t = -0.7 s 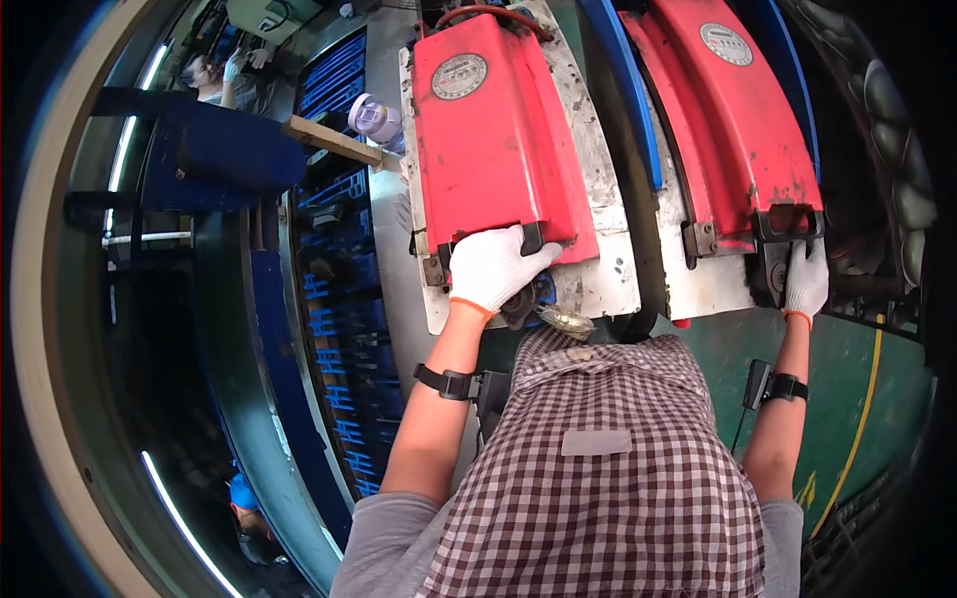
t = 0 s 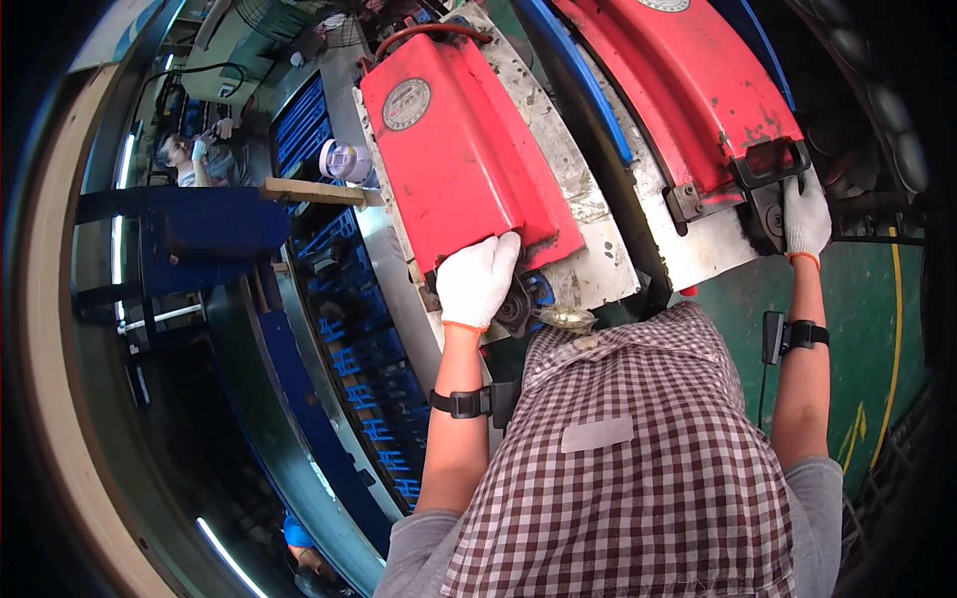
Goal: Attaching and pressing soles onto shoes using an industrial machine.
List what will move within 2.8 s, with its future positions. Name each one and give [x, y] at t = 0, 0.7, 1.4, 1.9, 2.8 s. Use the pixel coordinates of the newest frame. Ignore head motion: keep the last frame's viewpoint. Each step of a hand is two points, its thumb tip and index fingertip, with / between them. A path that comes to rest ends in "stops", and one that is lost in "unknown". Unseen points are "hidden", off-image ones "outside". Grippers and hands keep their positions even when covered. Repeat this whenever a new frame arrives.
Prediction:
left hand: [516, 237]/[501, 259] [495, 231]/[494, 257] [492, 234]/[492, 257] [512, 230]/[495, 265] [520, 228]/[516, 246]

